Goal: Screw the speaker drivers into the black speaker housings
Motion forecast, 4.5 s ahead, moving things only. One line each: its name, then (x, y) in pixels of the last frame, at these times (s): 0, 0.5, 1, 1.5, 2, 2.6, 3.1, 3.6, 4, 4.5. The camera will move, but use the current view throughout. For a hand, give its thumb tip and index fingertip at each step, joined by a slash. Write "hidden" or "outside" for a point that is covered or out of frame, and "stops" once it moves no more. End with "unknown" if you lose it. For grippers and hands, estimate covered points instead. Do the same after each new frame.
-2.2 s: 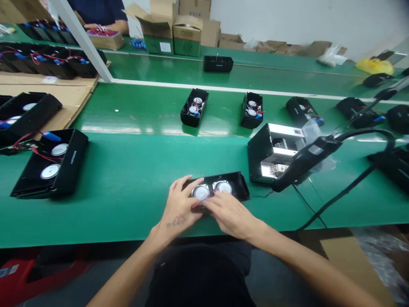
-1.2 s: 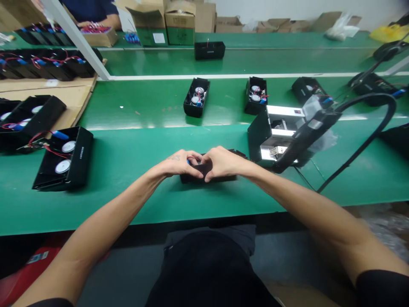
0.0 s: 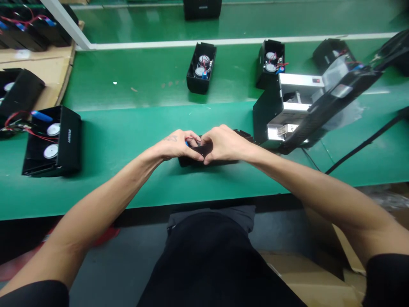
black speaker housing with two drivers: (213, 148) (213, 149) (215, 149) (218, 159) (219, 161) (228, 159) (223, 161) (228, 157) (210, 160) (208, 159)
black electric screwdriver: (329, 109) (329, 109) (329, 109) (321, 122) outside (407, 122) (286, 137) (383, 112) outside outside
left hand: (203, 160)/(201, 146) (204, 161)/(201, 147) (205, 164)/(199, 149) (203, 173)/(203, 173) (202, 171)/(204, 172) (216, 174)/(215, 174) (217, 174)/(215, 175) (215, 170)/(220, 170) (198, 173)/(194, 161) (219, 174)/(213, 170)
right hand: (203, 163)/(204, 152) (204, 162)/(207, 153) (205, 162)/(205, 155) (293, 123)/(304, 120) (385, 86)/outside (284, 138)/(310, 112) (226, 151)/(240, 134) unknown

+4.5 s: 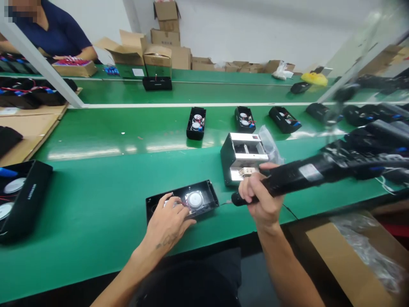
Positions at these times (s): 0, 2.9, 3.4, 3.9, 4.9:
black speaker housing with two drivers: (182, 204) (151, 131) stops
black speaker housing with two drivers: (19, 200) (19, 200) (19, 200) (136, 203) (188, 208)
black electric screwdriver: (291, 177) (257, 164) stops
left hand: (193, 219)/(187, 216) (157, 155)/(156, 143) (27, 208)/(12, 201) (167, 202)/(173, 188) (169, 209)/(170, 214)

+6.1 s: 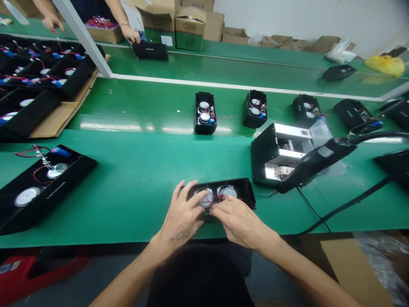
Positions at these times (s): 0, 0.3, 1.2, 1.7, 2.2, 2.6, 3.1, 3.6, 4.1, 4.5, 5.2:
black speaker housing with two drivers: (219, 198) (218, 198) (218, 192) (220, 191) (221, 191) (222, 197) (225, 196) stops
black electric screwdriver: (314, 164) (314, 164) (314, 164) (314, 164) (314, 164) (314, 164) (402, 185) (394, 185) (343, 202) (308, 207) outside
left hand: (204, 215)/(206, 211) (203, 213)/(205, 212) (206, 197)/(194, 191) (205, 195)/(195, 191) (207, 196)/(197, 191) (200, 209)/(204, 208) (201, 205)/(201, 207) (205, 205)/(206, 206) (205, 207)/(207, 206) (206, 207)/(207, 207) (204, 203)/(202, 205)
right hand: (222, 216)/(217, 221) (219, 216)/(216, 222) (213, 194)/(209, 188) (209, 200)/(207, 188) (207, 198)/(208, 189) (305, 171)/(322, 164) (333, 171)/(349, 169) (312, 177)/(335, 163) (272, 191)/(293, 176) (248, 198)/(259, 186) (365, 159)/(392, 153)

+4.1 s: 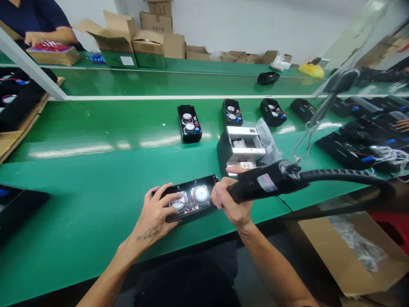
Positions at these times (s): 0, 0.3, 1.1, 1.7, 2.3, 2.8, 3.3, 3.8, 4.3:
black electric screwdriver: (259, 184) (247, 195) (321, 151) (253, 186) (231, 188) (286, 195) (273, 206) (232, 191) (213, 194)
left hand: (177, 216)/(178, 215) (178, 215)/(178, 216) (176, 213)/(175, 215) (186, 214)/(187, 214) (188, 216)/(190, 211) (186, 219)/(189, 218) (188, 220)/(185, 201) (180, 214)/(189, 207) (181, 214)/(186, 217)
right hand: (217, 187)/(228, 170) (204, 197)/(212, 185) (280, 147)/(297, 139) (202, 195)/(214, 175) (183, 199)/(193, 179) (215, 201)/(230, 176) (203, 207)/(217, 184) (186, 201)/(195, 182) (174, 204)/(179, 191)

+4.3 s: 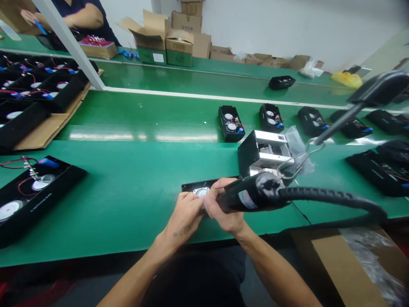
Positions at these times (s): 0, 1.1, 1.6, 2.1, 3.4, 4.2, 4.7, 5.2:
black speaker housing with two drivers: (211, 194) (192, 123) (187, 112) stops
black speaker housing with two drivers: (31, 198) (31, 198) (31, 198) (116, 196) (208, 200) stops
black electric screwdriver: (244, 195) (297, 170) stops
left hand: (202, 210)/(206, 213) (180, 149)/(185, 140) (82, 184)/(71, 170) (151, 195)/(151, 180) (184, 200)/(190, 192) (191, 220)/(200, 198) (185, 215)/(200, 204) (186, 216)/(200, 206)
right hand: (204, 199)/(211, 187) (272, 214)/(288, 206) unknown

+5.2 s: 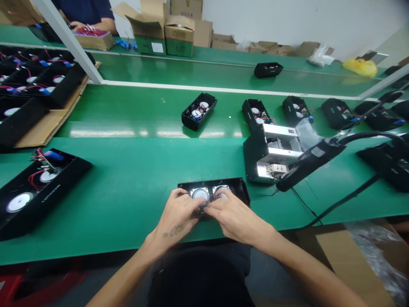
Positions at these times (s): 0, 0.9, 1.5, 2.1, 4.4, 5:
black electric screwdriver: (309, 164) (309, 164) (309, 164) (320, 176) hidden (384, 182)
left hand: (191, 213)/(205, 204) (200, 197)/(203, 180) (200, 201)/(202, 183) (196, 208)/(201, 210) (200, 209)/(205, 204) (216, 214)/(212, 206)
right hand: (222, 214)/(206, 217) (205, 198)/(202, 188) (203, 201)/(202, 193) (291, 170)/(310, 168) unknown

